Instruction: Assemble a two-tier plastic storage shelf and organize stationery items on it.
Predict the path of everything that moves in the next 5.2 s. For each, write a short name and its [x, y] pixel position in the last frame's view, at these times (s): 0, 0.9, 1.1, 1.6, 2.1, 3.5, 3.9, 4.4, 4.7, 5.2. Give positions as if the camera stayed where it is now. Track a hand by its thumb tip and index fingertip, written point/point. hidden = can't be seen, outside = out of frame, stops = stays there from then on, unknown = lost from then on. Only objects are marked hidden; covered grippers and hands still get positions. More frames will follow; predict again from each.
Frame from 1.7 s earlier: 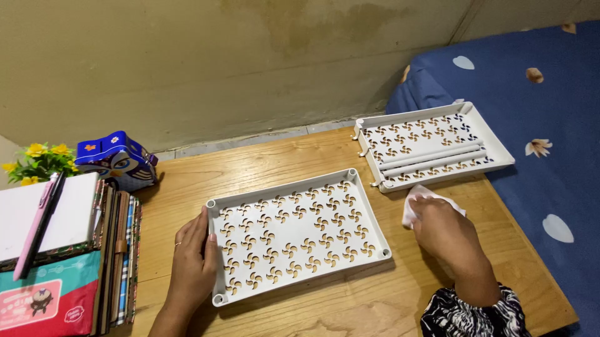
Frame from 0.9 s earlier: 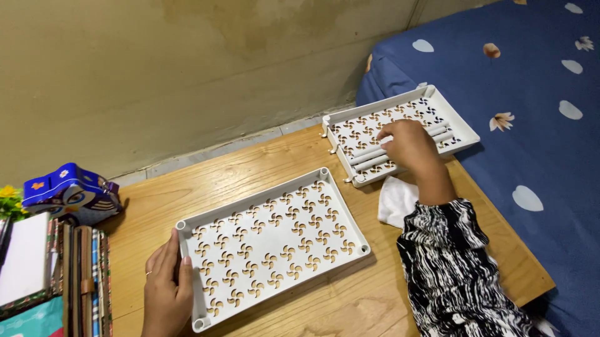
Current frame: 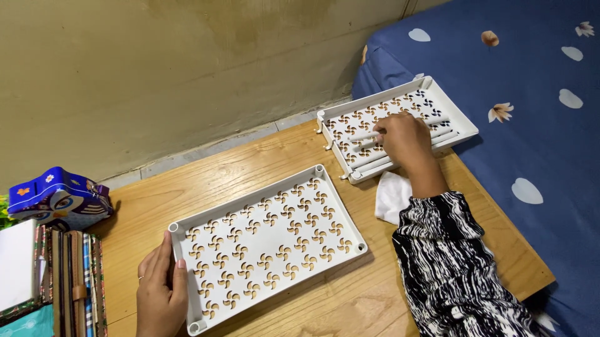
white plastic rod: [398, 129] [390, 106] [382, 110] [370, 118] [336, 113] [332, 123] stops
white plastic rod: [377, 157] [377, 157] [377, 157] [377, 157] [377, 157] [377, 157] [400, 158] [404, 153] [410, 145] [402, 146]
left hand: [181, 263]/[166, 234] [185, 263]/[169, 234] [184, 263]/[169, 233] [185, 264]/[169, 233] [183, 263]/[167, 232] [184, 266]/[169, 236] [182, 265]/[166, 235] [181, 266]/[164, 235] [182, 265]/[164, 235] [178, 264]/[141, 236]
right hand: [378, 136]/[375, 131] [413, 86]/[401, 89] [406, 92]/[395, 96] [393, 103]/[382, 105] [352, 104]/[339, 103] [381, 147]/[379, 136] [384, 152]/[380, 148] [386, 158]/[383, 150] [385, 146]/[385, 140] [403, 108]/[406, 97]

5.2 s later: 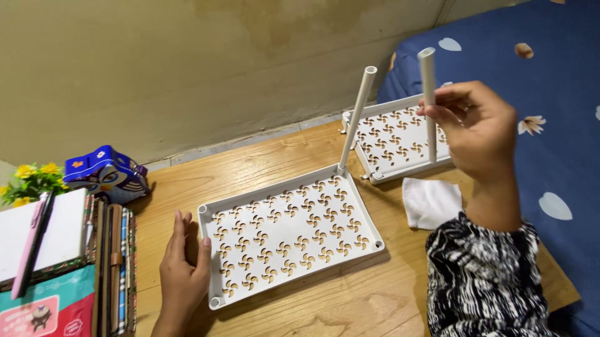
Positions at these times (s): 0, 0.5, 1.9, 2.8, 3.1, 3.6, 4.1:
white plastic rod: [429, 108] hidden [85, 203] [67, 192] [75, 184] [118, 185] [123, 189]
left hand: [206, 238]/[177, 209] [240, 244]/[232, 217] [158, 198]/[157, 172] [121, 182]/[147, 186] [129, 180]/[158, 187] [142, 183]/[178, 208] [139, 179]/[170, 210]
right hand: [428, 106]/[432, 96] [335, 157]/[335, 145] [253, 281]/[236, 250] [259, 277]/[239, 250] [257, 279]/[237, 250] [255, 280]/[237, 251] [259, 277]/[241, 249]

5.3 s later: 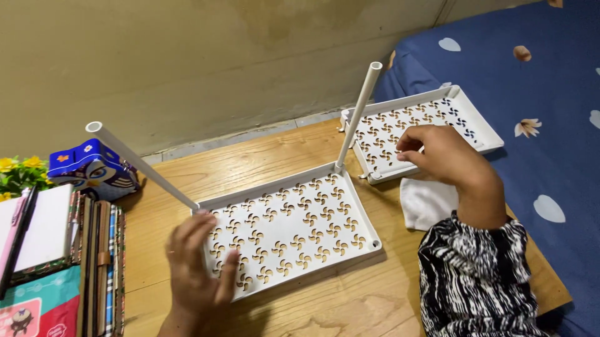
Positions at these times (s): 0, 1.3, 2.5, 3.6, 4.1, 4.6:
white plastic rod: [398, 166] [424, 136] [390, 159] [399, 187] [407, 191] [398, 183]
left hand: [235, 248]/[213, 220] [284, 266]/[267, 240] [276, 253]/[254, 237] stops
right hand: [398, 158]/[400, 150] [413, 141]/[408, 132] [390, 143]/[387, 169] [399, 193]/[406, 201] [391, 191]/[385, 204] [380, 181]/[389, 204]

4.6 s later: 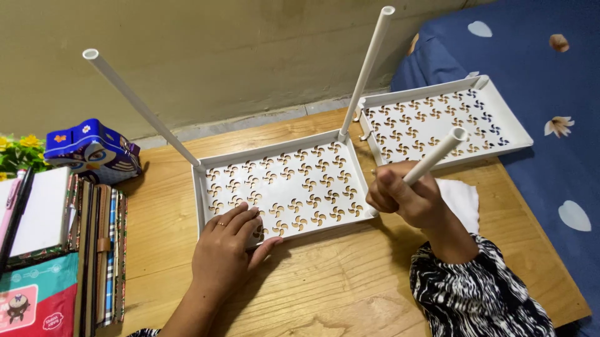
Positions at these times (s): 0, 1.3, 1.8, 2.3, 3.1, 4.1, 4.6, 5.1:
white plastic rod: hidden hidden hidden [412, 166] [528, 189] [244, 197] [93, 206] [95, 206]
left hand: [277, 239]/[257, 222] [274, 241]/[255, 224] [274, 240]/[256, 222] [273, 239]/[256, 222] [277, 244]/[260, 222] [234, 237]/[252, 232] [96, 226]/[154, 239] [100, 215]/[146, 241]
right hand: [393, 172]/[401, 197] [405, 165]/[405, 160] [397, 162]/[411, 169] [397, 169]/[396, 164] outside/[560, 205] [306, 196]/[288, 200] [291, 241]/[289, 206] [293, 241]/[289, 207]

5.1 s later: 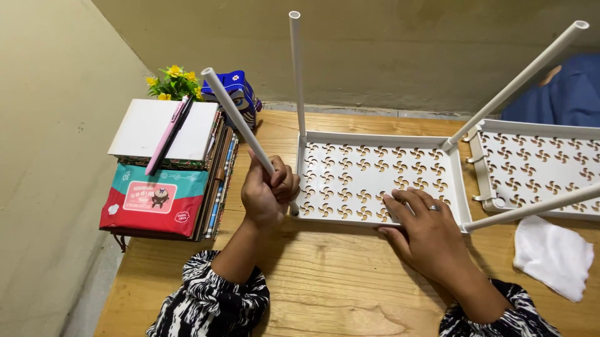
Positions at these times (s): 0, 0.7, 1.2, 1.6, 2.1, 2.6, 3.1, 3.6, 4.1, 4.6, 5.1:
white plastic rod: [251, 140] [281, 166] [287, 179] [285, 180] [286, 176] [293, 181] stops
white perforated tray with hooks: [558, 170] [558, 170] [558, 170] [558, 170] [558, 170] [558, 170] [558, 170] [568, 174] [568, 175] outside hidden
left hand: [247, 150]/[271, 182] [278, 171]/[280, 202] [279, 179]/[281, 208] [278, 181]/[283, 209] [258, 176]/[301, 187] [359, 250]/[347, 225] [374, 240]/[381, 209] [369, 236]/[376, 206] [375, 244]/[378, 213] [373, 243]/[375, 213] [378, 256]/[388, 229]
right hand: [382, 230]/[387, 197] [382, 231]/[387, 197] [382, 229]/[388, 196] [382, 227]/[389, 195] [383, 226]/[391, 195] [509, 234]/[523, 232] outside outside outside outside unknown

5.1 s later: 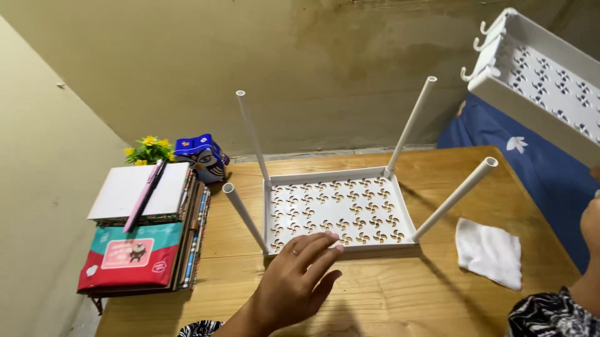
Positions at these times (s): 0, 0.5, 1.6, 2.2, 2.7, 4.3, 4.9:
white perforated tray with hooks: hidden hidden [356, 109] [360, 112] [360, 121] [354, 112] [355, 119]
left hand: [337, 273]/[340, 246] [238, 207]/[213, 178] [243, 188]/[199, 139] [244, 192]/[215, 143] [245, 192]/[220, 142] [237, 68]/[226, 105] [235, 75]/[242, 91]

